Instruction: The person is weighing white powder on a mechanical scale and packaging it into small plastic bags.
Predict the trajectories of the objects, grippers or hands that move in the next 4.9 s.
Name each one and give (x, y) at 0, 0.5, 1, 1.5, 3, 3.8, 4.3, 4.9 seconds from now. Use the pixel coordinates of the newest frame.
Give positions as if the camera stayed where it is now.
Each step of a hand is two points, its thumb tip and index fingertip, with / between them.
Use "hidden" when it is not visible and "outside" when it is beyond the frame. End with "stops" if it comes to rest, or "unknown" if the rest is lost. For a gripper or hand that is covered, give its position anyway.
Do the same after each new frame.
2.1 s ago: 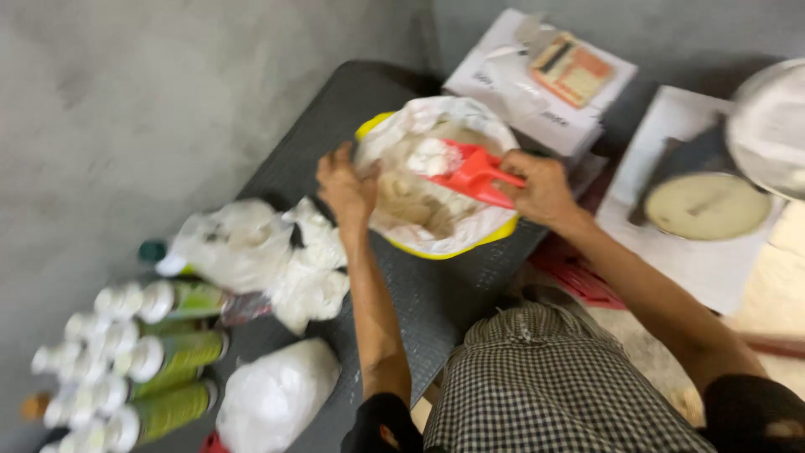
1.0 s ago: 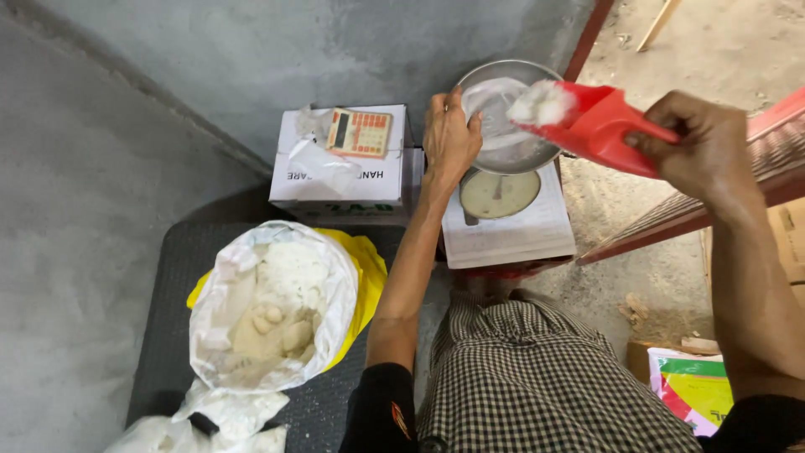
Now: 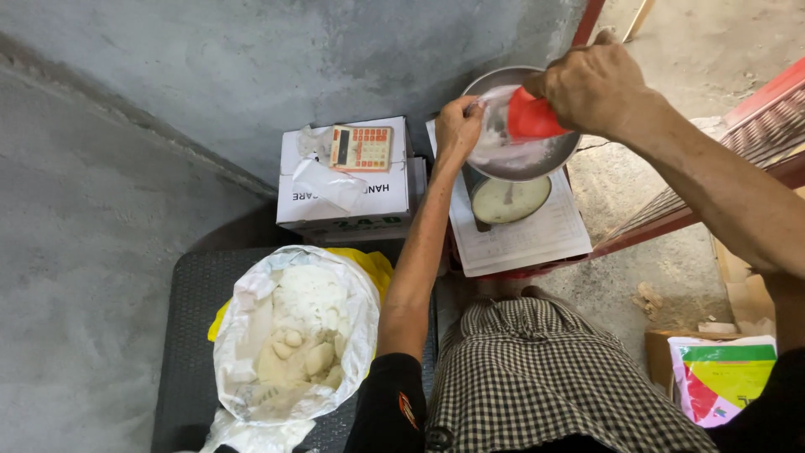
red plastic scoop: (533, 116) (535, 108) (528, 118) (536, 104) (409, 183) (291, 313) (281, 334) (284, 356)
left hand: (481, 102)/(477, 98) (481, 99)/(479, 99) (475, 99)/(472, 97) (476, 107)/(470, 88) (318, 255)/(307, 240) (269, 381)/(231, 395) (245, 389)/(224, 397) (242, 395)/(233, 395)
right hand: (548, 83)/(539, 92) (554, 76)/(540, 85) (547, 87)/(528, 94) (556, 101)/(552, 93) (440, 179)/(448, 163) (292, 298)/(286, 305) (294, 323)/(284, 325) (292, 351)/(277, 346)

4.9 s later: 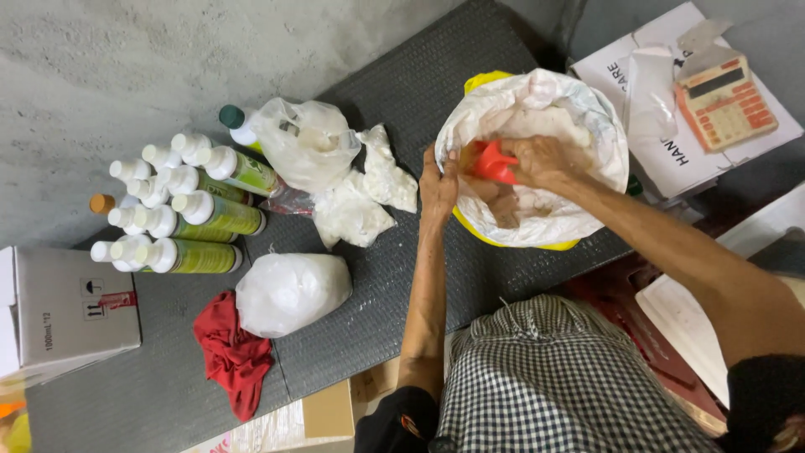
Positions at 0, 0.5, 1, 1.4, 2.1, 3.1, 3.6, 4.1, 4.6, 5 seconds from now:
red plastic scoop: (492, 161) (498, 158) (538, 165) (615, 157) outside outside outside outside outside outside
left hand: (452, 149)/(439, 137) (454, 148)/(442, 137) (464, 148)/(453, 135) (487, 145)/(465, 123) outside outside outside outside outside outside
right hand: (502, 166)/(496, 147) (522, 162)/(518, 144) (573, 180)/(578, 163) (649, 191)/(665, 175) outside outside outside outside outside outside

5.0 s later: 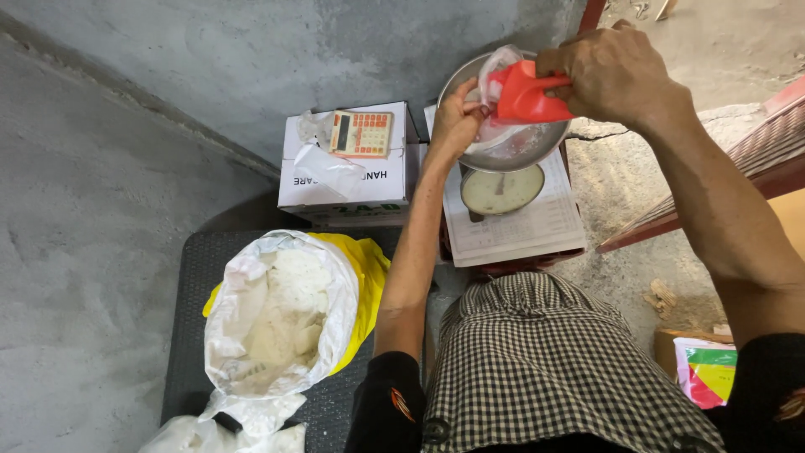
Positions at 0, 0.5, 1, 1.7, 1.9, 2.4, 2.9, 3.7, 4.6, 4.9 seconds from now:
red plastic scoop: (525, 94) (538, 93) (520, 93) (555, 102) (525, 90) (316, 266) (302, 308) (311, 312) stops
small clear plastic bag of powder: (494, 103) (478, 116) (493, 123) (475, 134) (475, 134) (475, 134) (475, 134) (498, 114) (496, 92) (501, 95)
left hand: (482, 106)/(484, 86) (458, 108)/(446, 86) (465, 119)/(473, 79) (449, 129)/(423, 103) (412, 156)/(383, 133) (238, 333)/(233, 322) (273, 297)/(243, 283) (460, 132)/(429, 105) (473, 80)/(470, 69) (487, 71)/(492, 65)
right hand: (558, 89)/(542, 71) (572, 97)/(571, 77) (553, 95)/(548, 77) (581, 110)/(590, 97) (527, 128)/(535, 118) (324, 272)/(310, 253) (294, 311)/(266, 301) (518, 93)/(537, 59) (525, 35)/(526, 40) (529, 51)/(521, 21)

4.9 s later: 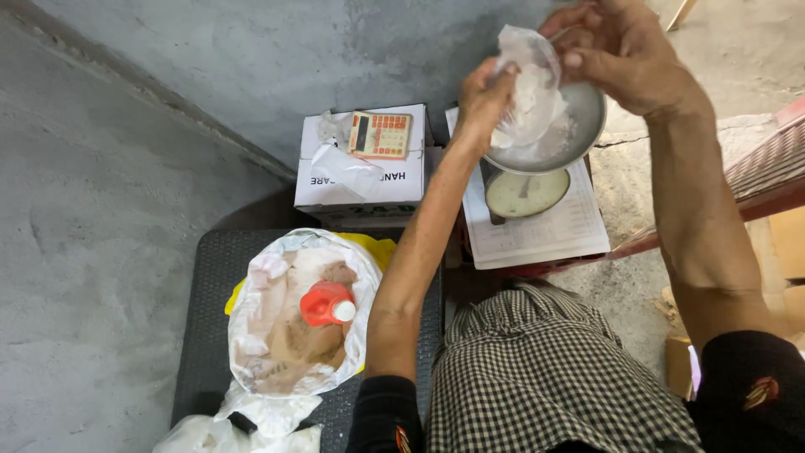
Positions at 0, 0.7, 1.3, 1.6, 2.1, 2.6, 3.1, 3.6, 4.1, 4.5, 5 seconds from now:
small clear plastic bag of powder: (526, 96) (550, 89) (520, 98) (500, 125) (482, 154) (444, 196) (414, 305) (362, 342) (346, 437) (351, 452) (359, 414)
left hand: (514, 70)/(518, 65) (539, 70)/(549, 62) (524, 160)/(498, 108) (535, 148)/(525, 120) (518, 165)/(510, 146) (444, 230)/(450, 222) (410, 302)/(417, 313) (373, 387)/(389, 394) (372, 435)/(374, 424) outside (324, 448)/(316, 439)
right hand: (564, 48)/(557, 18) (506, 135)/(522, 87) (515, 93)/(514, 76) (470, 105)/(468, 87) (432, 131)/(423, 123) (435, 98)/(434, 98) (384, 295)/(362, 289) (340, 316)/(326, 291) (287, 451)/(291, 447) outside (381, 438)/(350, 425)

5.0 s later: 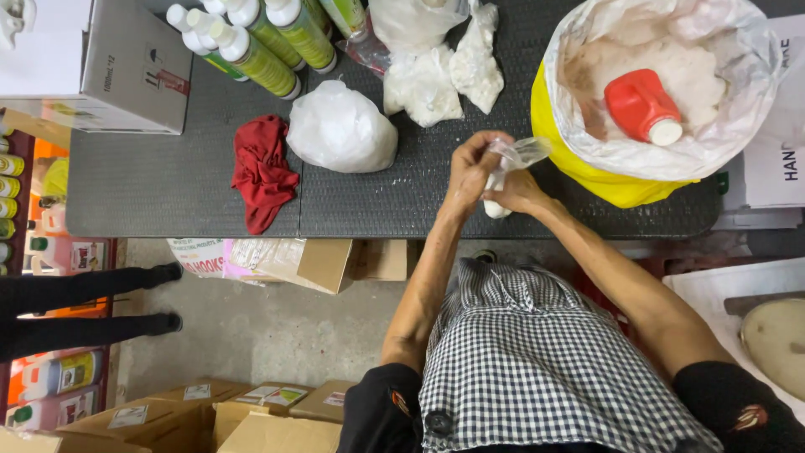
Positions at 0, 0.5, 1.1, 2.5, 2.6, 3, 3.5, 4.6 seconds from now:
small clear plastic bag of powder: (506, 174) (494, 185) (471, 165) (488, 159) (494, 159) (492, 159) (492, 159) (485, 167)
left hand: (497, 152)/(506, 141) (521, 190)/(511, 163) (477, 162)/(467, 150) (471, 171)/(476, 176) (477, 179)/(482, 180) (484, 189)/(490, 184) (486, 177)/(487, 173) (486, 174)/(490, 173)
right hand: (482, 199)/(490, 163) (496, 174)/(491, 163) (541, 130)/(541, 129) (497, 171)/(496, 161) (487, 195)/(485, 183) (487, 189)/(487, 182) (492, 170)/(500, 158) (488, 169)/(493, 164)

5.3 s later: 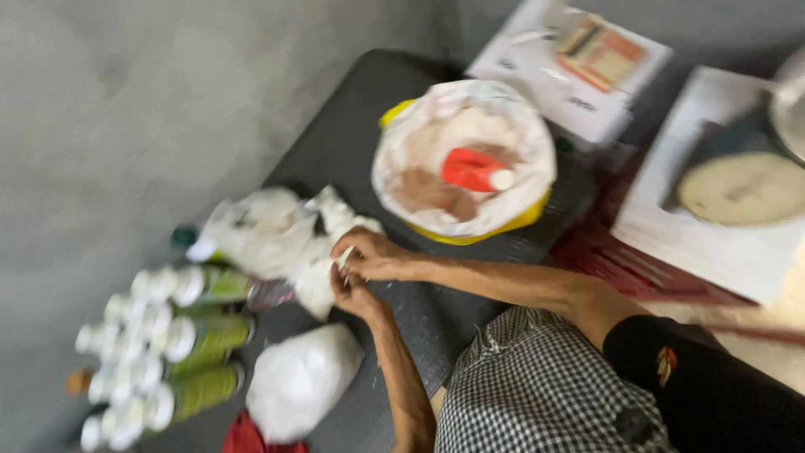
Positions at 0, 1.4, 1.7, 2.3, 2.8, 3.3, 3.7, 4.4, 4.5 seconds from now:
small clear plastic bag of powder: (343, 260) (327, 264) stops
round steel weighing bowl: (792, 107) (766, 36) (529, 86) (392, 124) (387, 127) (372, 130) (370, 133) (360, 136) (357, 135)
left hand: (355, 268)/(338, 261) (694, 102)/(650, 91) (500, 146)/(470, 132) (376, 171)/(349, 156) (374, 169)/(346, 159) (361, 174)/(332, 160) (355, 181)/(330, 168) (350, 185)/(323, 173) (349, 186)/(321, 174)
right hand: (351, 259)/(340, 249) outside (628, 96)/(622, 83) (434, 141)/(424, 121) (379, 165)/(359, 154) (410, 130)/(370, 109) (392, 142)/(356, 127) (405, 148)/(373, 135) (405, 161)/(374, 151)

